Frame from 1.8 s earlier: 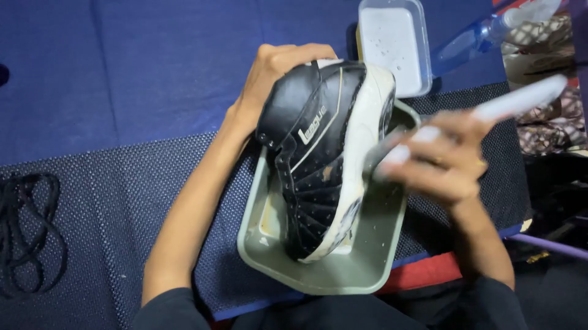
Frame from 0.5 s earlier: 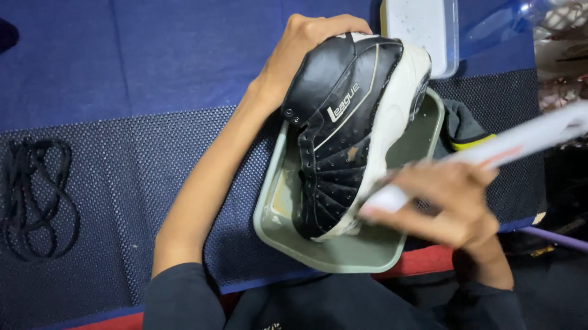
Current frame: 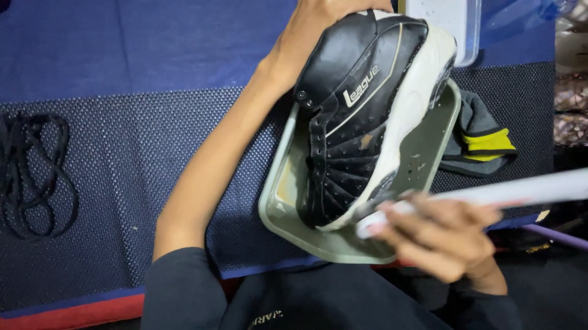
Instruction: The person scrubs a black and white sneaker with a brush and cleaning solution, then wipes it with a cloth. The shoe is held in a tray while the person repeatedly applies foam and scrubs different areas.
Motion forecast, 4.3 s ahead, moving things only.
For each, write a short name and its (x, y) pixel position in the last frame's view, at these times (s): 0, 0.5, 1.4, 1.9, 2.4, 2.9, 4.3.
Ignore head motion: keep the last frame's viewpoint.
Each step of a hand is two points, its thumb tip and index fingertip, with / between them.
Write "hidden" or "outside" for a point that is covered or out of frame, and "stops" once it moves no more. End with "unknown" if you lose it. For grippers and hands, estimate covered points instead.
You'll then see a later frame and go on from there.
white scrub brush: (473, 200) (477, 196) (476, 181) (472, 193) (488, 160) (475, 154) (475, 200)
left hand: (355, 25)/(382, 24) (361, 25)/(387, 22) (357, 29)/(384, 29) (362, 24)/(382, 24) (362, 20)/(382, 15) (353, 19)/(378, 16) (365, 18)/(353, 22)
right hand: (408, 239)/(384, 226) (390, 220)/(385, 221) (375, 228)/(366, 210) (385, 238)/(366, 235) (396, 170)/(382, 200) (386, 209)/(411, 170) (401, 225)/(374, 227)

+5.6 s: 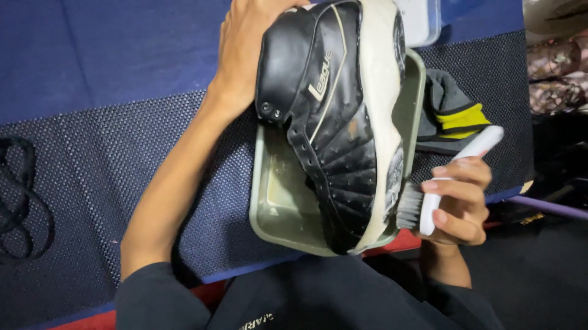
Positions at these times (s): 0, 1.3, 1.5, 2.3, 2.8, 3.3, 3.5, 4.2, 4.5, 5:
black and white sneaker: (340, 119) (332, 122) (333, 121) (322, 119) (325, 114) (335, 116) (337, 116) (332, 117) stops
white scrub brush: (450, 179) (461, 209) (460, 199) (448, 127) (439, 115) (452, 134) (462, 108) (446, 111) (460, 124) (482, 90)
left hand: (301, 18)/(303, 14) (291, 26)/(302, 11) (291, 28)/(303, 14) (293, 32)/(312, 23) (304, 23)/(325, 14) (328, 24)/(347, 16) (339, 26)/(349, 16) (333, 13)/(345, 21) (334, 19)/(349, 10) (332, 18)/(351, 3)
right hand: (431, 229)/(435, 217) (388, 239)/(369, 244) (397, 253)/(369, 243) (365, 198)/(375, 197) (365, 148)/(370, 170) (357, 181)/(357, 193) (367, 157)/(369, 157) (386, 143)/(380, 155) (383, 145)/(365, 157) (400, 131)/(400, 130)

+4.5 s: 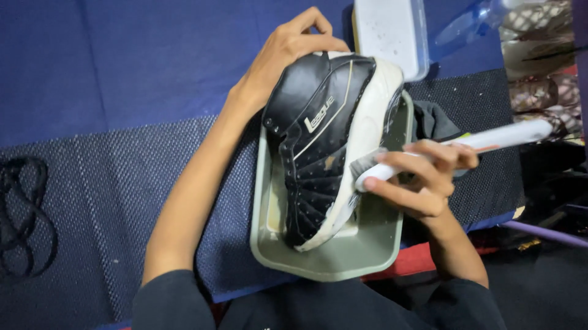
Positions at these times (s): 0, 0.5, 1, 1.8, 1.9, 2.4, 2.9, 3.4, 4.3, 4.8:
white scrub brush: (450, 152) (468, 123) (457, 124) (498, 43) (487, 53) (428, 66) (414, 60) (408, 68) (411, 61) (462, 20)
right hand: (381, 170)/(364, 181) (396, 158)/(396, 157) (379, 156)/(373, 168) (426, 36)/(443, 0) (413, 47)/(422, 12) (400, 65)/(405, 49) (408, 44)/(411, 44) (396, 47)/(402, 43) (404, 44)/(411, 39) (457, 19)/(462, 3)

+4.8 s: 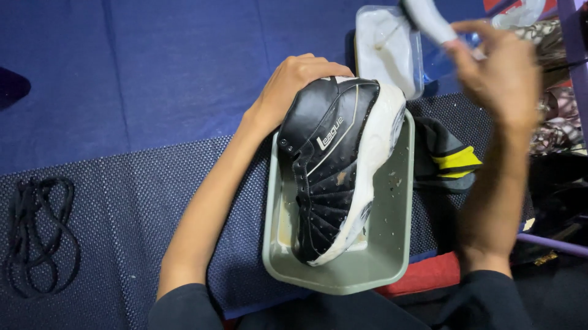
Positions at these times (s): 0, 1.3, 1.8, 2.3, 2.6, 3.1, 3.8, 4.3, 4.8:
white scrub brush: (455, 46) (434, 68) (416, 74) (431, 68) (499, 55) (458, 84) (452, 56) (476, 61) (475, 68)
right hand: (450, 45)/(453, 30) (439, 78)/(429, 82) (419, 84)/(420, 65) (430, 81)/(430, 72) (472, 66)/(518, 16) (437, 96)/(420, 69) (419, 74)/(403, 73) (413, 91)/(425, 110) (402, 110)/(408, 126)

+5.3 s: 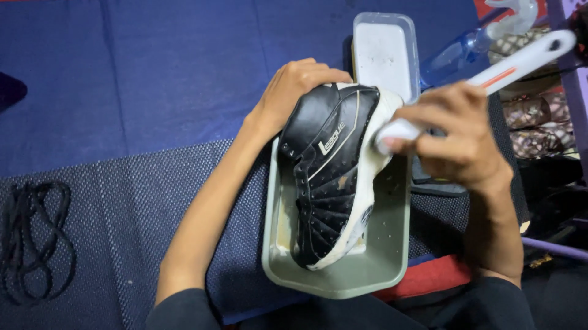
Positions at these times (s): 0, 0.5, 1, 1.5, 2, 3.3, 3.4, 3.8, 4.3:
black and white sneaker: (338, 170) (340, 167) (340, 170) (339, 171) (339, 170) (344, 165) (343, 165) (347, 163) (348, 163)
white scrub brush: (473, 90) (476, 136) (488, 135) (490, 98) (473, 75) (450, 158) (438, 190) (445, 217) (448, 234)
right hand: (396, 141)/(391, 143) (385, 173)/(382, 176) (405, 161)/(399, 163) (433, 107)/(412, 117) (415, 105)/(400, 88) (397, 188)/(378, 187) (362, 237)/(353, 234) (381, 227)/(361, 235) (378, 238)/(362, 243)

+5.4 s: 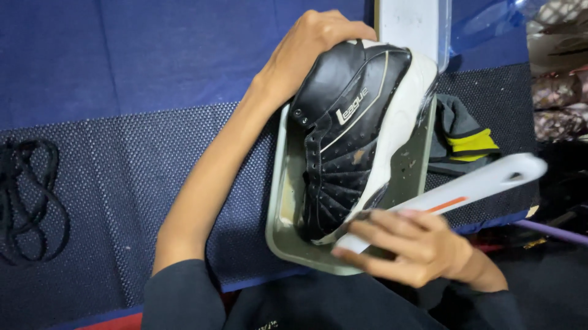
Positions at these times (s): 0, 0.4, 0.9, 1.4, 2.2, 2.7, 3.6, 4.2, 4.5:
black and white sneaker: (360, 136) (358, 136) (347, 122) (347, 122) (384, 173) (369, 176) (360, 175) (323, 155) (327, 155)
white scrub brush: (441, 202) (501, 167) (472, 207) (468, 219) (478, 190) (508, 206) (501, 209) (441, 161) (437, 158)
left hand: (339, 48)/(372, 45) (344, 44)/(361, 45) (298, 7)/(304, 9) (315, 30)/(308, 23) (331, 69)/(328, 80) (317, 65)/(329, 58) (325, 77)/(314, 81) (313, 55)/(297, 57) (305, 58)/(302, 61)
right hand: (362, 242)/(348, 240) (439, 203)/(424, 211) (394, 248)/(379, 253) (374, 263)/(361, 255) (456, 212)/(512, 208) (473, 251)/(450, 273) (445, 267)/(435, 269) (382, 224)/(386, 199) (402, 203)/(391, 212)

